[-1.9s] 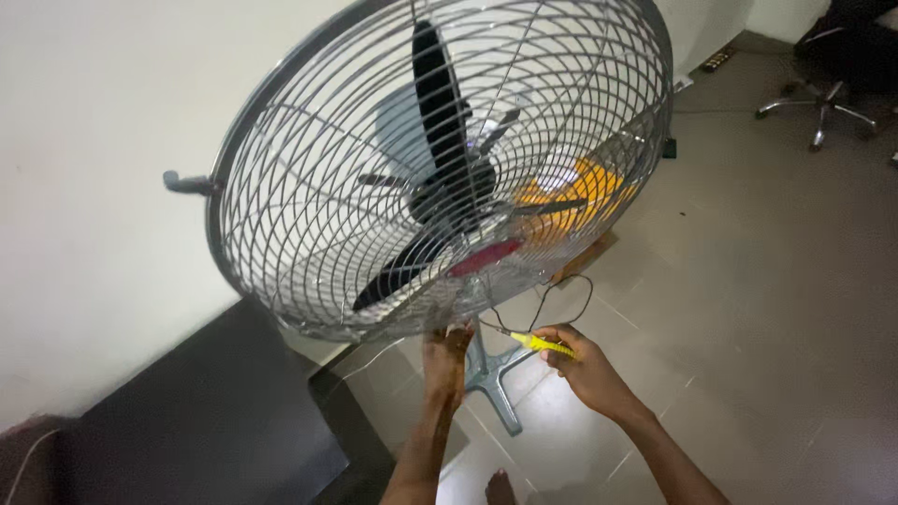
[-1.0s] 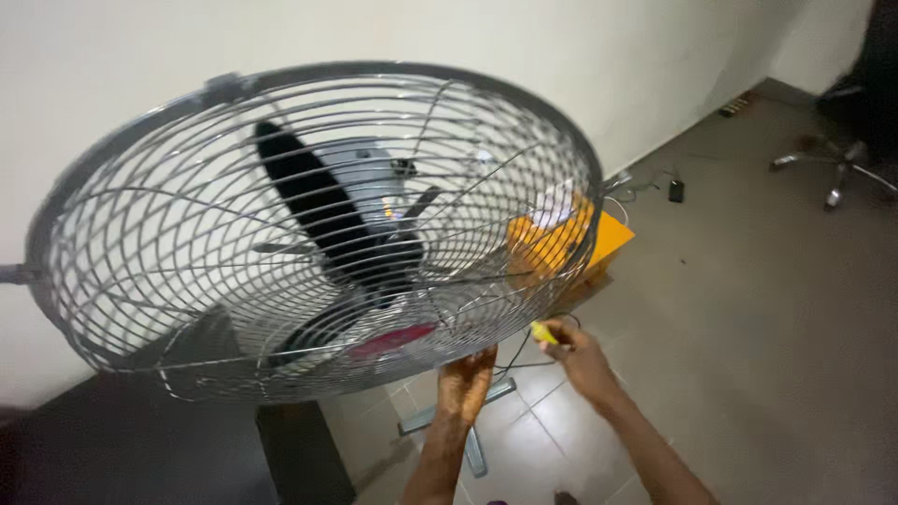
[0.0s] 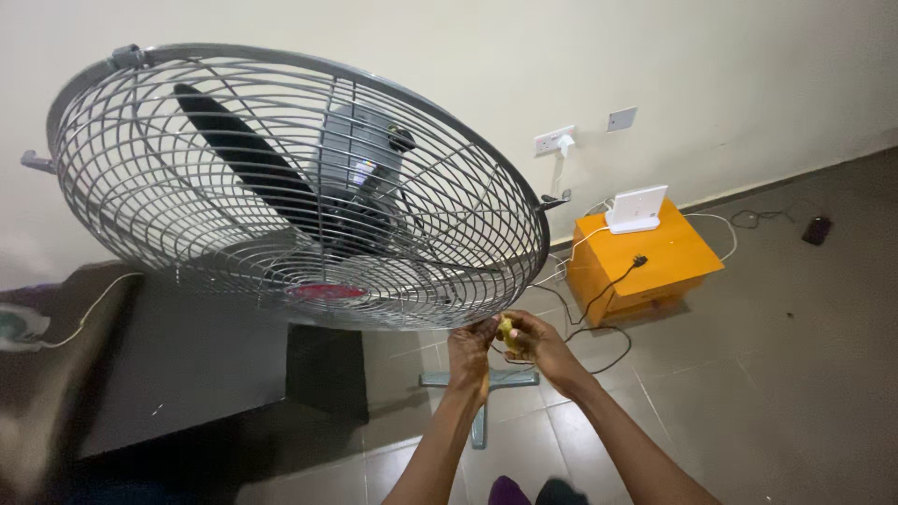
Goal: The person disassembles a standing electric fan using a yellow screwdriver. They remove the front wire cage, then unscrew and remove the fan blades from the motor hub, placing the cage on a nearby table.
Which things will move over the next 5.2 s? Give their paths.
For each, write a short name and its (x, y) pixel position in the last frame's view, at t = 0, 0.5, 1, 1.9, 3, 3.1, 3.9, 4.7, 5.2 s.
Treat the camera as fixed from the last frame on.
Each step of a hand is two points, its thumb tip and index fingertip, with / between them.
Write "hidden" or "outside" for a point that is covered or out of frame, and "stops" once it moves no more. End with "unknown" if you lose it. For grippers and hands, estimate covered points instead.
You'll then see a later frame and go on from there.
yellow screwdriver: (508, 331) (509, 335) (490, 328) (559, 281) (552, 297) (550, 294) (534, 290) (541, 301) (539, 310)
left hand: (496, 319)/(493, 313) (489, 327)/(483, 316) (482, 341)/(467, 335) (431, 356)/(467, 326) (431, 333)/(459, 298) (433, 334)/(454, 299) (287, 334)/(316, 277) (283, 322)/(306, 279) (284, 324)/(304, 281)
right hand: (512, 329)/(499, 317) (509, 328)/(491, 322) (497, 322)/(476, 317) (568, 294)/(548, 278) (558, 303)/(549, 293) (557, 304)/(548, 293) (531, 308)/(536, 292) (530, 317)/(529, 301) (535, 322)/(534, 309)

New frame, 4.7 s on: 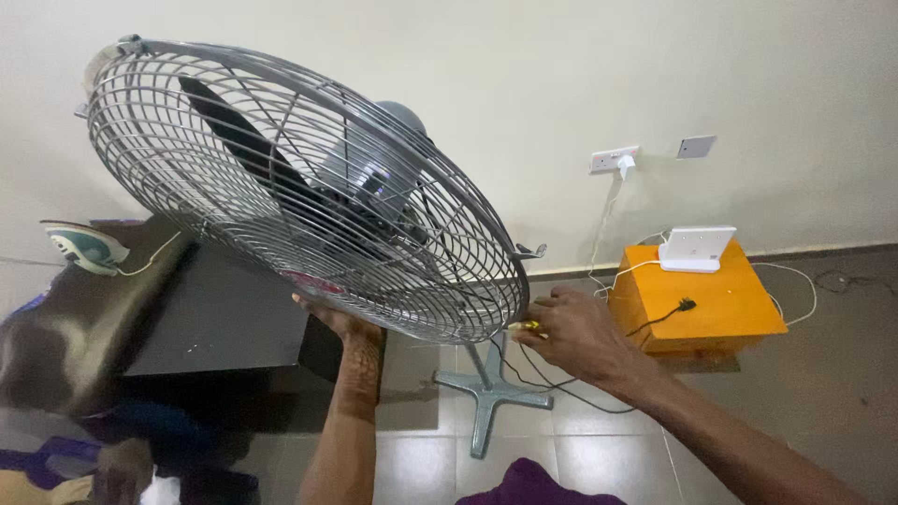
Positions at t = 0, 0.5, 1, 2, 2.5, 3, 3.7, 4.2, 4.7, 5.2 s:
yellow screwdriver: (528, 327) (523, 335) (514, 336) (531, 347) (536, 354) (483, 363) (450, 339) hidden hidden hidden
left hand: (296, 298)/(327, 263) (296, 300)/(326, 264) (298, 299)/(327, 264) (301, 305)/(328, 270) (306, 309)/(329, 277) (342, 317)/(369, 295) (393, 291)/(410, 284) (393, 315)/(413, 307) (403, 304)/(423, 300) (407, 303)/(424, 299)
right hand: (512, 341)/(518, 325) (514, 346)/(520, 333) (509, 345)/(520, 336) (522, 354)/(530, 339) (517, 361)/(521, 340) (482, 344)/(479, 340) (445, 336)/(442, 333) (445, 341)/(461, 335) (463, 345)/(472, 339) (496, 348)/(496, 329)

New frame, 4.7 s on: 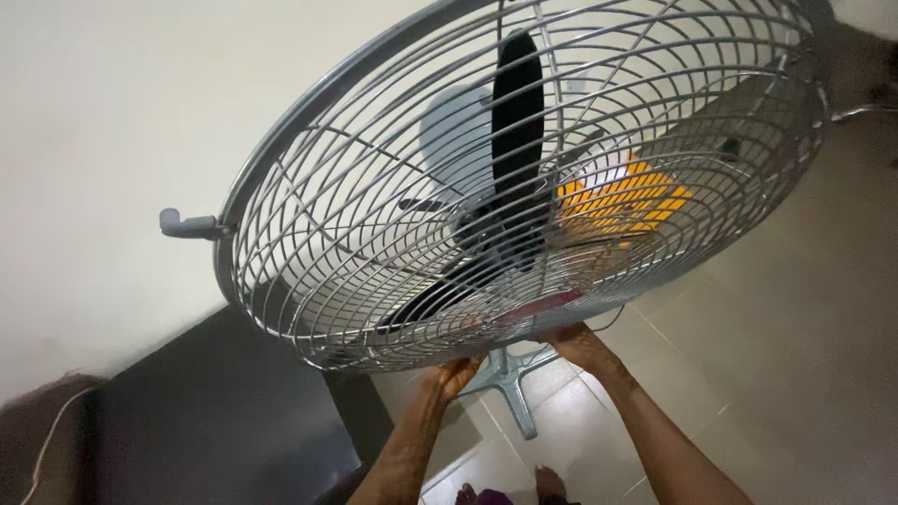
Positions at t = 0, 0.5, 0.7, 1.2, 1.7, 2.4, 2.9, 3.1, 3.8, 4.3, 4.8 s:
left hand: (474, 331)/(480, 317) (469, 329)/(473, 317) (470, 329)/(473, 318) (471, 328)/(473, 316) (464, 330)/(469, 316) (475, 328)/(477, 319) (445, 373)/(423, 330) (439, 356)/(434, 336) (449, 333)/(468, 329) unknown
right hand: (537, 335)/(536, 326) (545, 323)/(534, 308) (552, 307)/(544, 292) (526, 308)/(524, 297) (523, 302)/(518, 286) (524, 301)/(514, 282) (515, 305)/(511, 283) (512, 307)/(508, 285) (517, 318)/(518, 290) (533, 320)/(523, 302) (528, 324)/(529, 301)

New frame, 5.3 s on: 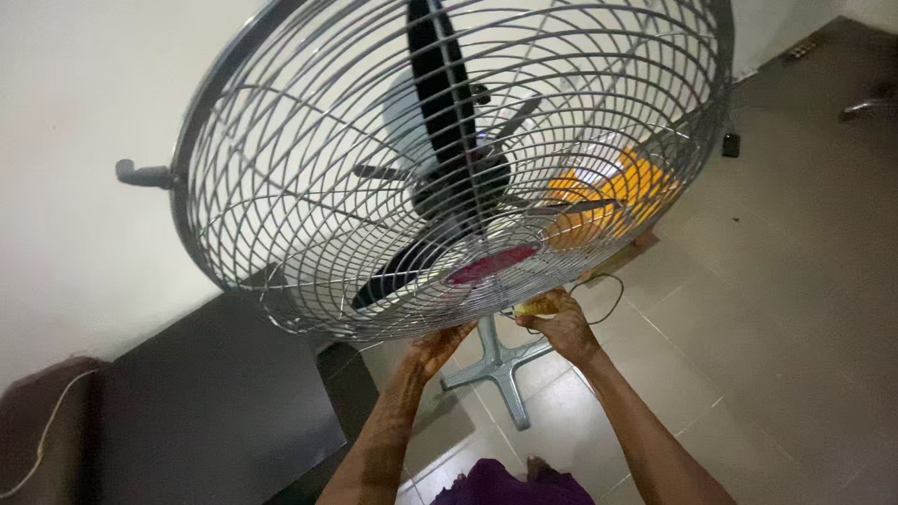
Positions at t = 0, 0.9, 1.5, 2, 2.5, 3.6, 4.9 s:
yellow screwdriver: (532, 307) (519, 300) hidden hidden hidden hidden (613, 349)
right hand: (518, 323)/(524, 305) (496, 314)/(506, 299) (493, 310)/(494, 288) (504, 299)/(504, 265) (499, 302)/(495, 287) (481, 319)/(485, 318) (597, 333)/(591, 333)

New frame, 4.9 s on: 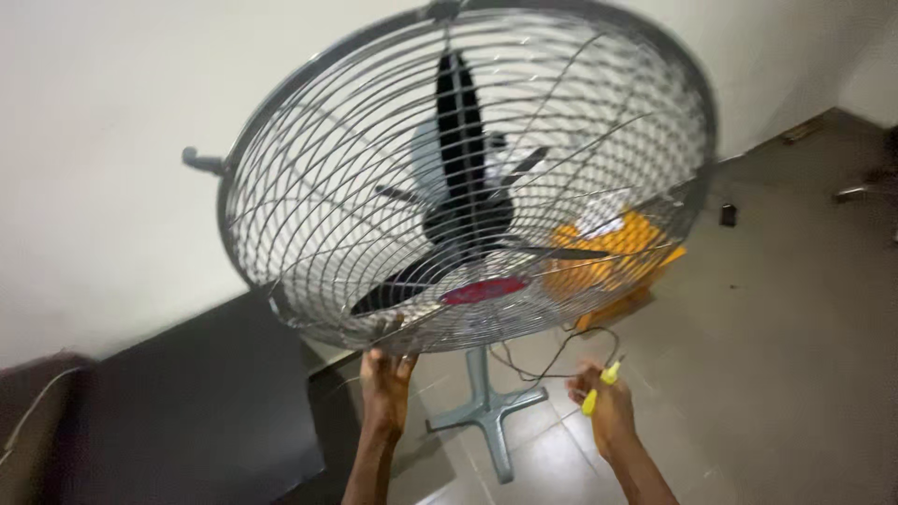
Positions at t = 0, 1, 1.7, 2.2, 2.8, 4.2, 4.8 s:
yellow screwdriver: (600, 386) (648, 306) (658, 314) (662, 319) (649, 317) stops
front wire fan cage with red badge: (473, 217) (482, 222) (497, 235) (503, 238) (489, 246) stops
left hand: (374, 355)/(383, 327) (438, 326)/(448, 321) (374, 358)/(387, 340) (368, 362)/(379, 343) (332, 349)/(368, 329) (325, 315)/(338, 314) (322, 310)/(338, 313)
right hand: (585, 368)/(580, 369) (645, 287)/(642, 277) (659, 290)/(647, 275) (663, 296)/(646, 279) (664, 290)/(636, 273) (655, 283)/(629, 275) (653, 286)/(637, 274)

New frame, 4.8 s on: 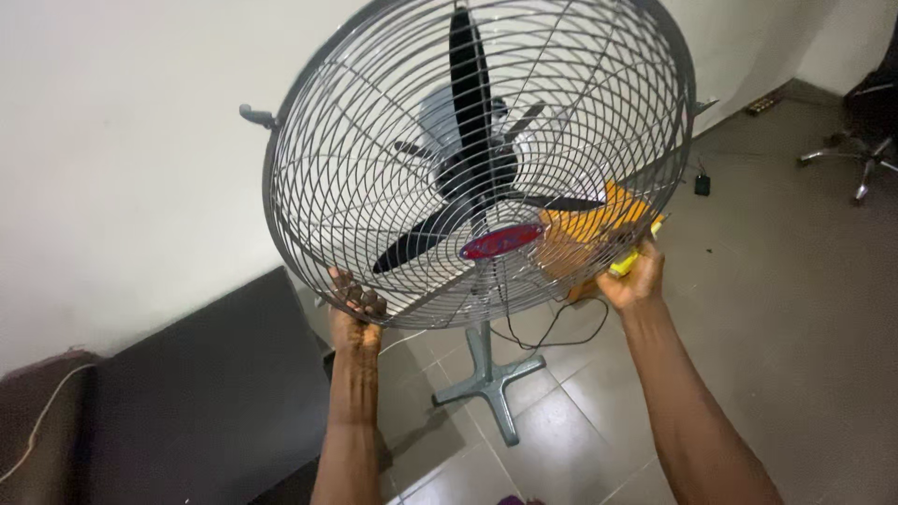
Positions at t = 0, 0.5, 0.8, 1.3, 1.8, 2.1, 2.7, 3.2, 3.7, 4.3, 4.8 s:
yellow screwdriver: (633, 252) (633, 251) (634, 250) (615, 257) (640, 243) (617, 257) (631, 247) (660, 242) (668, 259) (655, 258) (643, 242)
front wire fan cage with red badge: (487, 182) (495, 180) (497, 181) (482, 184) (494, 183) (490, 180) (496, 171) (495, 176) (492, 188) (494, 183) (484, 163)
left hand: (332, 275)/(347, 276) (324, 277)/(337, 276) (324, 267)/(336, 265) (319, 273)/(330, 266) (327, 291)/(331, 285) (294, 278)/(310, 280) (302, 270)/(313, 272) (321, 267)/(332, 270) (313, 286)/(323, 294) (292, 260)/(305, 273) (362, 30)/(340, 19)
right hand: (636, 225)/(620, 216) (640, 220)/(622, 206) (639, 225)/(617, 214) (623, 221)/(602, 212) (643, 215)/(629, 215) (630, 224)/(606, 214) (640, 217)/(614, 207) (662, 214)/(638, 195) (669, 231)/(650, 223) (658, 223)/(637, 211) (646, 216)/(631, 209)

